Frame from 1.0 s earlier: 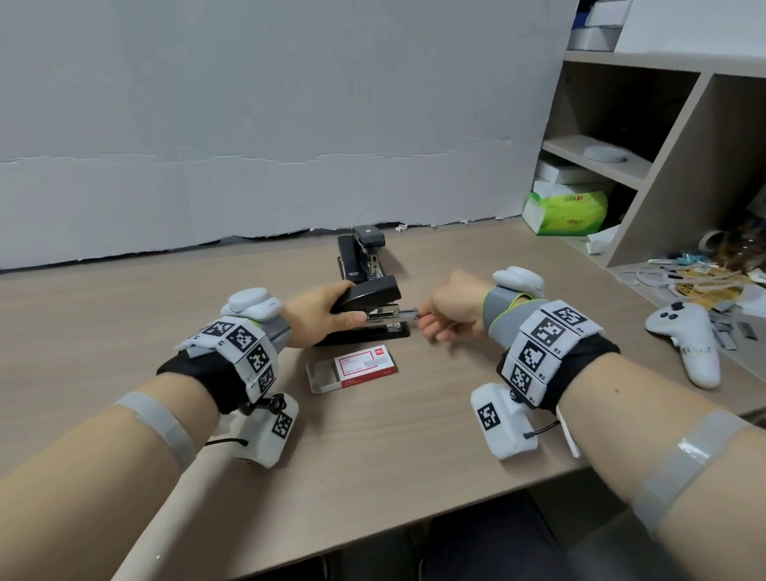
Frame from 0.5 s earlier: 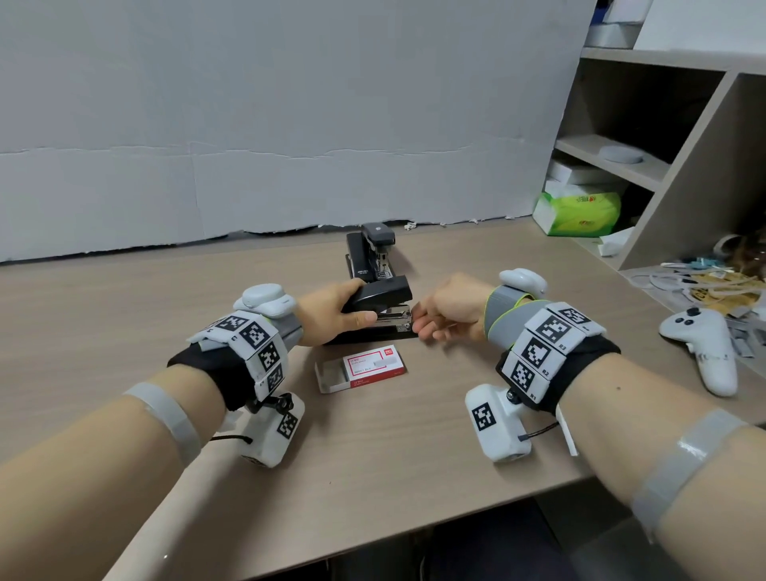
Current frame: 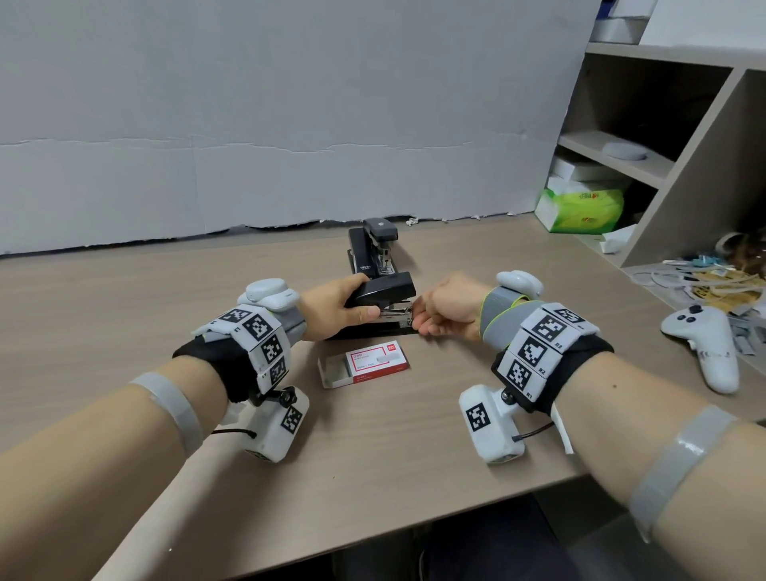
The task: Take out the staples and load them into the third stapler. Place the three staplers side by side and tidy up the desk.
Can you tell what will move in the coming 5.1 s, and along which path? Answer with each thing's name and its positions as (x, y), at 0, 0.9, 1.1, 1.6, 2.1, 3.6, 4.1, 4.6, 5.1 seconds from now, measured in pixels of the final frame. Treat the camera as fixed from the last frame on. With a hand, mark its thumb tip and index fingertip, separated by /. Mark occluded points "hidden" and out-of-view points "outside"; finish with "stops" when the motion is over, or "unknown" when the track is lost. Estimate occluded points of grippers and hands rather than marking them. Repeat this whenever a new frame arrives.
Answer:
black stapler with curved top: (379, 307) (354, 313) (337, 303) (314, 319) (321, 270) (335, 249) stops
red and white staple box: (367, 363) (367, 363) (367, 363) (367, 363) (367, 363) (367, 363) (367, 363) (361, 364) (353, 321)
left hand: (379, 311)/(374, 299) (336, 324)/(341, 302) (286, 267)/(281, 263) (308, 289)/(306, 296) (321, 235)/(308, 235) (335, 217)/(337, 235) (339, 325)/(323, 336) (324, 369)/(327, 366) (330, 310)/(323, 314)
right hand: (430, 318)/(421, 307) (362, 305)/(374, 313) (377, 313)/(376, 316) (329, 281)/(323, 292) (377, 263)/(380, 274) (367, 221)/(377, 236) (375, 333)/(385, 320) (382, 383)/(374, 352) (357, 345)/(358, 312)

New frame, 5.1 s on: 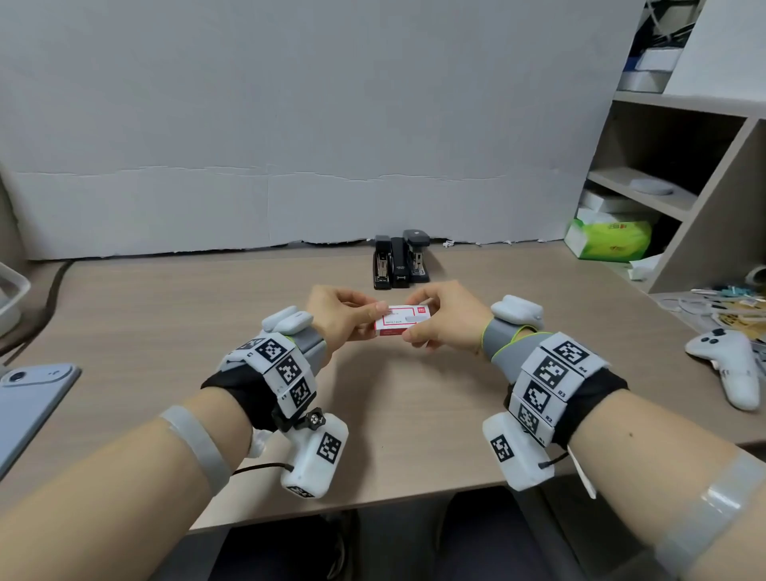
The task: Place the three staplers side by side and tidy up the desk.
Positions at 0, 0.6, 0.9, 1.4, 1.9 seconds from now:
red and white staple box: (402, 319) (417, 300) (448, 273) (448, 265) (443, 263)
left hand: (384, 309)/(376, 312) (399, 286)/(400, 277) (389, 277)/(386, 275) (392, 288)/(373, 279) (392, 278)/(368, 278)
right hand: (405, 339)/(406, 312) (421, 313)/(423, 301) (460, 279)/(458, 281) (453, 270)/(455, 268) (444, 248)/(455, 253)

